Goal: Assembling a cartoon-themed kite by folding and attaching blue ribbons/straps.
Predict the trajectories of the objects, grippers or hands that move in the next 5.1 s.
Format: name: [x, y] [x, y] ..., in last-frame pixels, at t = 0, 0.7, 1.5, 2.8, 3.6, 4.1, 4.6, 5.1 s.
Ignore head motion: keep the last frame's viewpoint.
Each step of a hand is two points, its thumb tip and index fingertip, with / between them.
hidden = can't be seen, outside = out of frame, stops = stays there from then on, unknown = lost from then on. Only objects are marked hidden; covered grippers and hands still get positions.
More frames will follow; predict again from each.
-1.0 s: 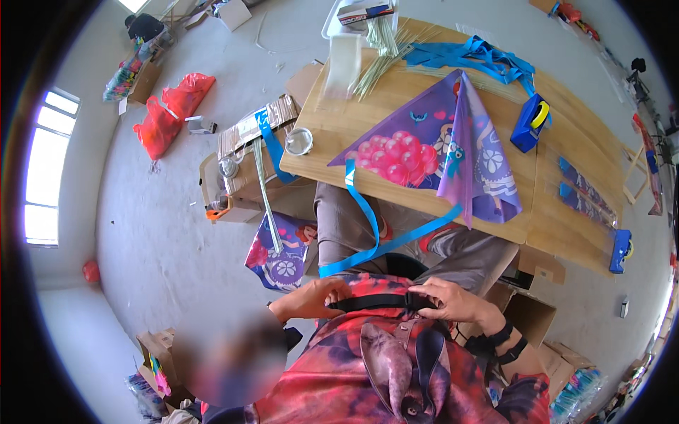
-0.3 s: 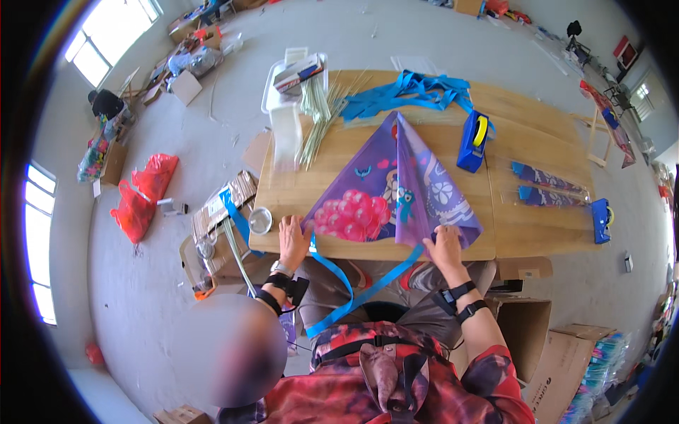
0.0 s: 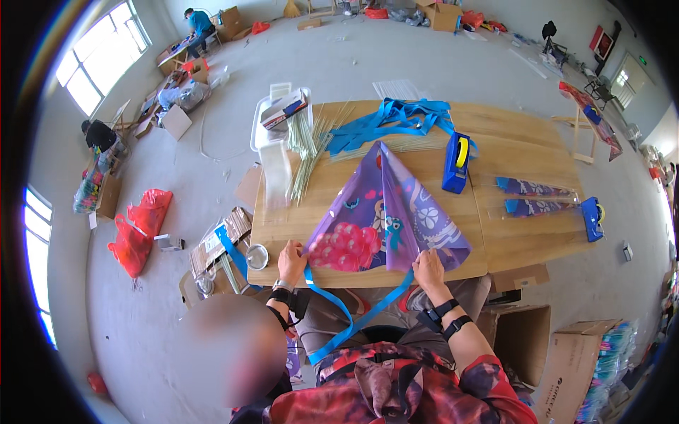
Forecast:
purple princess kite with blue tails: [382, 220] [382, 202] [378, 218] [374, 203] [378, 202] [379, 202] [382, 201] [386, 201]
blue ribbon strip: [233, 252] [233, 252] [233, 252] [233, 252] [233, 252] [233, 252] [233, 252] [238, 265]
left hand: [307, 256]/[300, 247] [253, 204]/[252, 203] [355, 265]/[350, 250] [369, 271]/[367, 247] [274, 269]/[266, 259] [249, 277]/[250, 282] [278, 289]/[271, 291] [271, 294]/[271, 293]
right hand: [414, 265]/[420, 258] [490, 185]/[490, 183] [408, 251]/[412, 244] [393, 255]/[402, 234] [414, 251]/[416, 232] [418, 251]/[420, 232] unknown

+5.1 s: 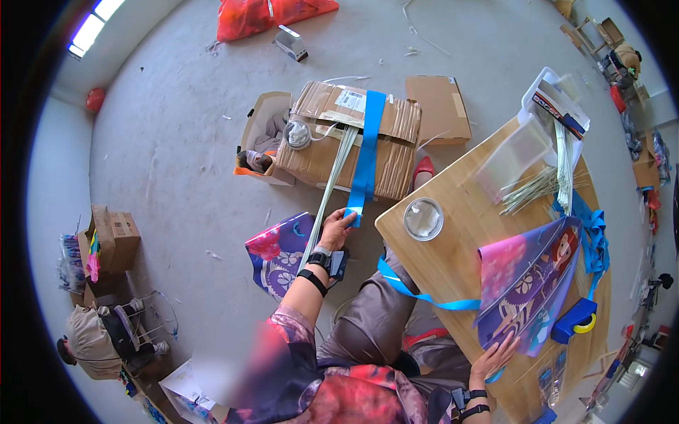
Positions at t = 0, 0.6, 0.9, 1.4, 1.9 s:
purple princess kite with blue tails: [527, 282] [527, 281] [525, 280] [524, 276] [537, 300]
blue ribbon strip: [365, 164] [366, 165] [364, 164] [367, 142] [523, 242]
left hand: [353, 212]/[352, 209] [351, 210]/[355, 210] [351, 210]/[356, 209] [355, 143]/[357, 148] [517, 269]/[514, 265]
right hand: [498, 343]/[514, 333] [498, 343]/[514, 333] [498, 343]/[513, 333] [497, 340]/[512, 330] [494, 347]/[504, 321]

